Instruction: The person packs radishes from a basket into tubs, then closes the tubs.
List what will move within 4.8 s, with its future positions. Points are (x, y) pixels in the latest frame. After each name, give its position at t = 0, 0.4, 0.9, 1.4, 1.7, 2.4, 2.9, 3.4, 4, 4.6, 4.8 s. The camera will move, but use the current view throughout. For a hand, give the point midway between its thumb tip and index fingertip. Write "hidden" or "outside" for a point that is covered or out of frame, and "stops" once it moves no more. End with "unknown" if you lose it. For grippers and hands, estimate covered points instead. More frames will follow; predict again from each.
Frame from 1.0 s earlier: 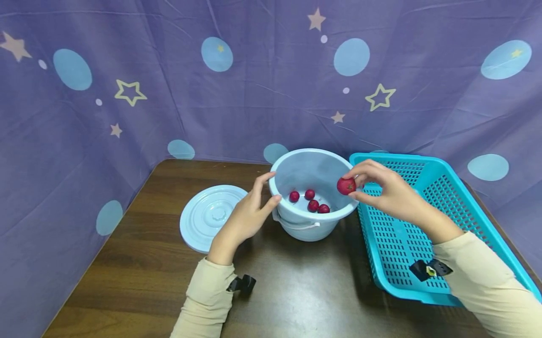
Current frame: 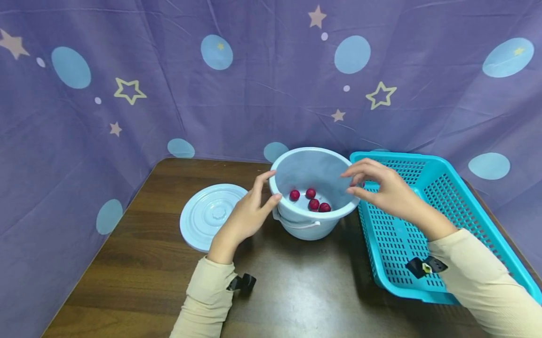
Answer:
red radish: (328, 200) (317, 210) stops
right hand: (340, 186) (350, 175) (356, 171) (357, 169) (356, 172) (352, 186) (353, 187) (355, 182) (359, 177) (362, 180) (356, 184)

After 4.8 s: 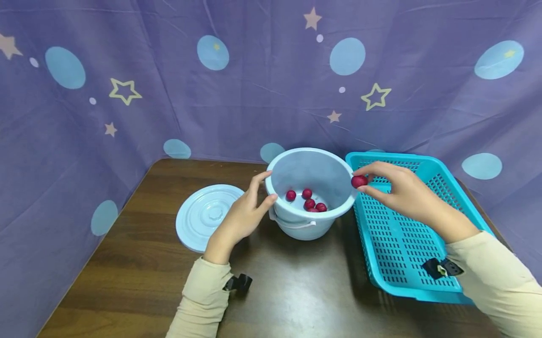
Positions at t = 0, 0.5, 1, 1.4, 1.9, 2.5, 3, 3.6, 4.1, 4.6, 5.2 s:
red radish: (359, 181) (342, 186) (337, 193) hidden hidden hidden hidden hidden hidden hidden hidden
left hand: (268, 182) (268, 182) (268, 182) (268, 182) (267, 179) (245, 179) (217, 192) (186, 205) (181, 210) (180, 221) (175, 231)
right hand: (351, 185) (334, 191) (329, 197) (328, 196) (320, 199) (277, 218) (235, 229) (233, 213) (236, 216) (236, 225) (234, 230)

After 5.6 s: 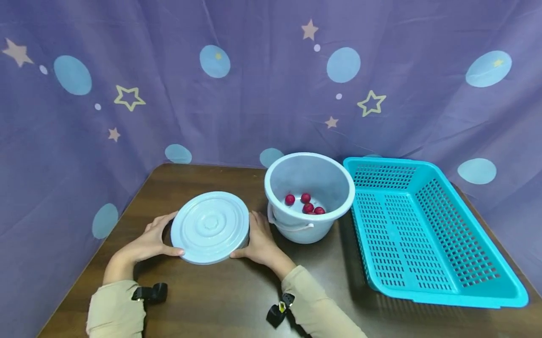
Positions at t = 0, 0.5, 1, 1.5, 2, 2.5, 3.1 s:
light blue round lid: (210, 225) (208, 222) (197, 215) (205, 209) (236, 200) (288, 184) (314, 179)
left hand: (176, 233) (172, 227) (157, 219) (159, 209) (183, 198) (232, 182) (261, 178)
right hand: (231, 233) (232, 227) (225, 219) (237, 209) (275, 202) (319, 190) (340, 193)

